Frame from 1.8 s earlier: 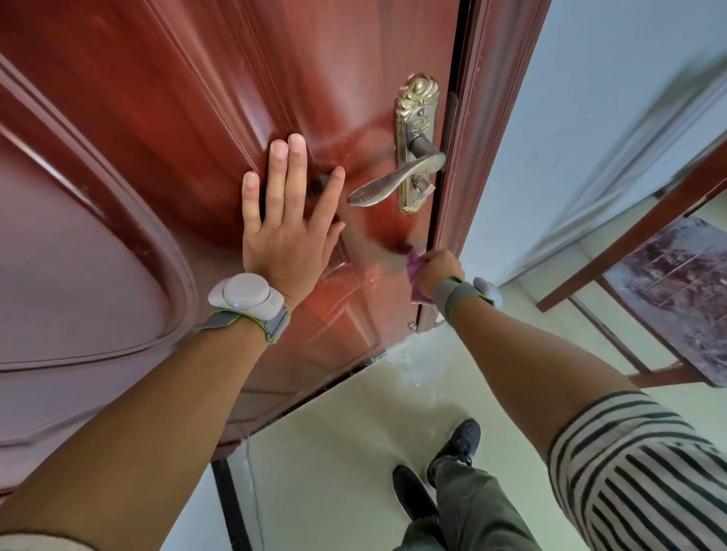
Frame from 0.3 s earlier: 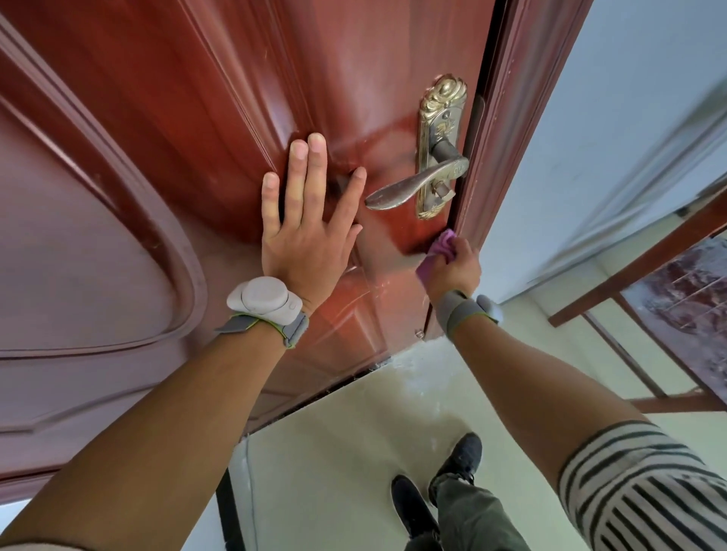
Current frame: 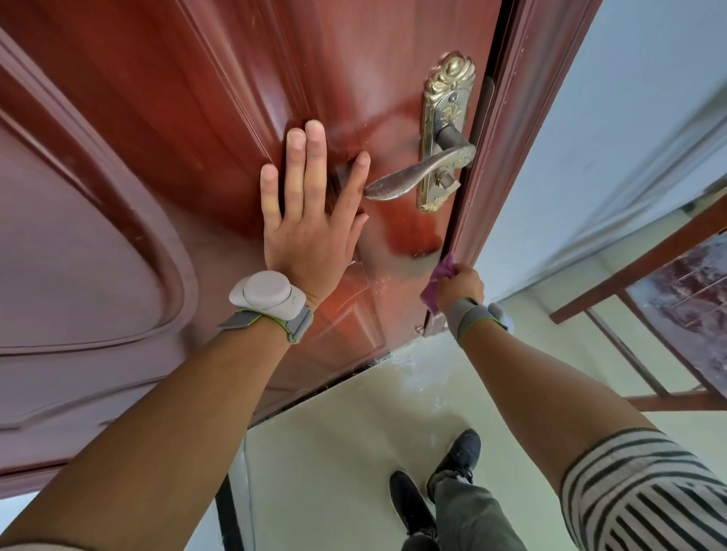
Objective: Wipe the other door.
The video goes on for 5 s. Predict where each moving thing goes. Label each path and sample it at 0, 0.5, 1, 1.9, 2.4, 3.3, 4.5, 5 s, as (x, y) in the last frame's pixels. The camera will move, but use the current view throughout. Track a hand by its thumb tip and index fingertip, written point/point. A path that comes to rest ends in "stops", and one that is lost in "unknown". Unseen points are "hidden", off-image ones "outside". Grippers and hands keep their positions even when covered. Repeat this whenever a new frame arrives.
pink-purple towel: (437, 281) (431, 263) (382, 306) (384, 298) (394, 269) (374, 239) (388, 94) (386, 107)
left hand: (358, 201)/(353, 147) (358, 199)/(355, 146) (355, 202)/(358, 163) (348, 202)/(356, 163) (298, 213)/(331, 172) (215, 172)/(225, 109) (158, 188)/(216, 126) (169, 192)/(208, 144)
right hand: (446, 284)/(437, 275) (438, 264)/(432, 254) (392, 300)/(379, 288) (389, 293)/(392, 293) (393, 262)/(399, 251) (381, 225)/(384, 222) (389, 133)/(385, 95) (404, 132)/(387, 109)

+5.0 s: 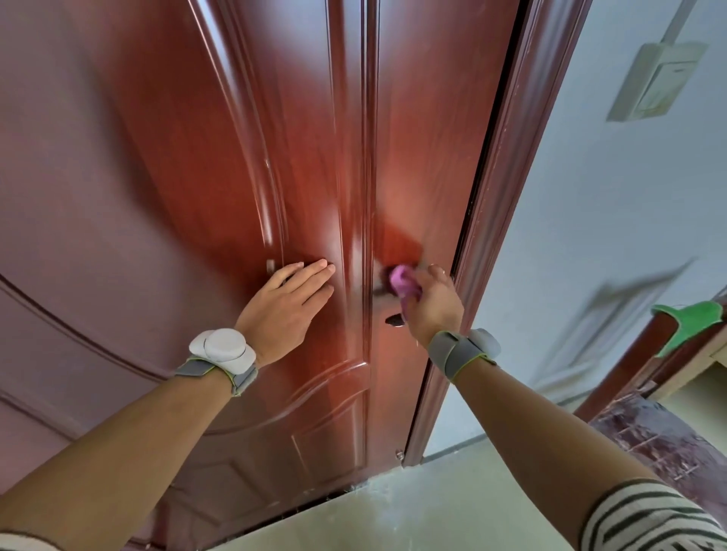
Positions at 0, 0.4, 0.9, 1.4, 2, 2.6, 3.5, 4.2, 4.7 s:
pink-purple towel: (403, 281) (430, 248) (448, 262) (448, 284) (447, 296) (437, 333) (416, 352) (412, 323) (413, 343)
left hand: (309, 301)/(326, 284) (346, 279)/(353, 265) (386, 315)/(383, 307) (397, 319)/(398, 311) (397, 323)/(396, 319) (396, 324)/(395, 314) (397, 326)/(395, 317) (363, 308)/(366, 287) (357, 300)/(357, 282)
right hand: (411, 293)/(403, 281) (442, 254)/(423, 244) (456, 266)/(444, 255) (458, 284)/(451, 276) (455, 303)/(449, 290) (442, 338)/(433, 336) (414, 351)/(409, 340) (424, 310)/(406, 308) (426, 342)/(412, 334)

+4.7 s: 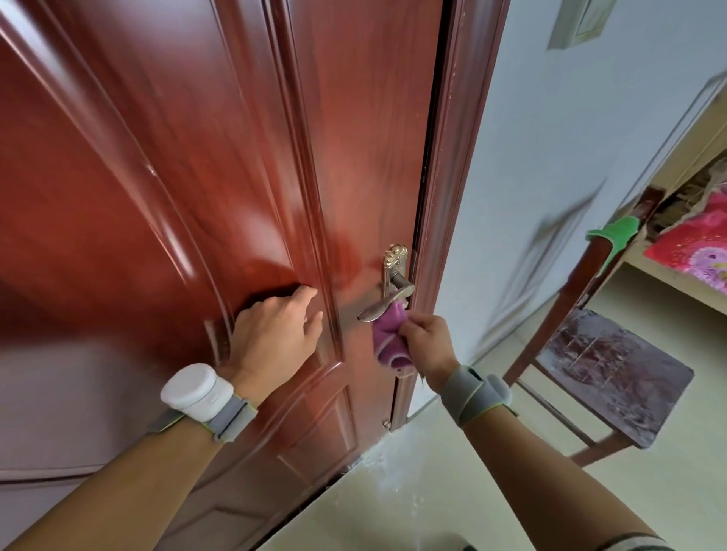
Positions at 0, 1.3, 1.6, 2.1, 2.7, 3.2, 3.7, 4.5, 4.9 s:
pink-purple towel: (391, 336) (385, 299) (423, 270) (424, 271) (408, 304) (413, 291) (428, 291) (400, 316) (411, 319)
left hand: (320, 310)/(314, 289) (310, 307)/(309, 296) (312, 307)/(308, 297) (311, 307)/(307, 297) (310, 309)/(309, 298) (308, 309)/(307, 304) (346, 295)/(342, 293) (358, 302)/(354, 299) (356, 300)/(351, 299)
right hand: (403, 330)/(387, 327) (379, 270)/(391, 278) (425, 252)/(425, 257) (427, 259)/(413, 257) (400, 295)/(392, 294) (417, 295)/(408, 277) (442, 295)/(418, 281) (403, 313)/(402, 308) (400, 312)/(391, 308)

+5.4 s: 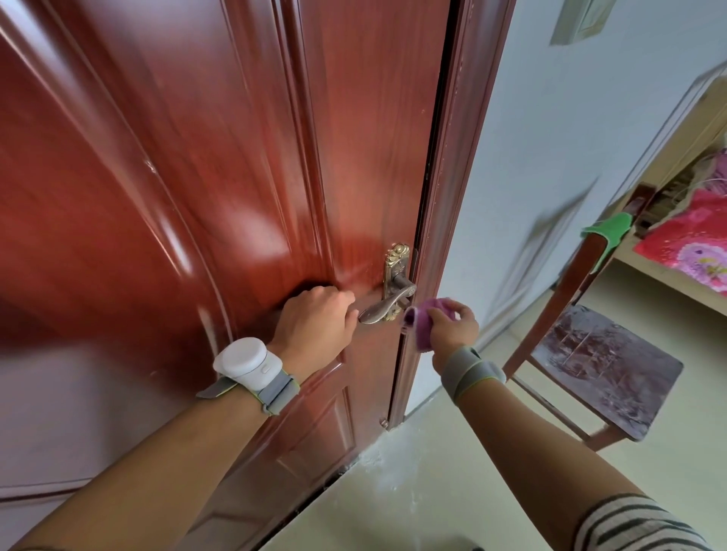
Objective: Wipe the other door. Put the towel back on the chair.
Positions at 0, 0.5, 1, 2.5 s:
pink-purple towel: (426, 322) (404, 357) (482, 335) (699, 222)
left hand: (358, 302)/(350, 302) (358, 303)/(352, 298) (424, 292)/(414, 296) (627, 216)/(614, 219)
right hand: (429, 311)/(438, 303) (398, 337)/(398, 340) (495, 323)/(496, 330) (724, 195)/(717, 204)

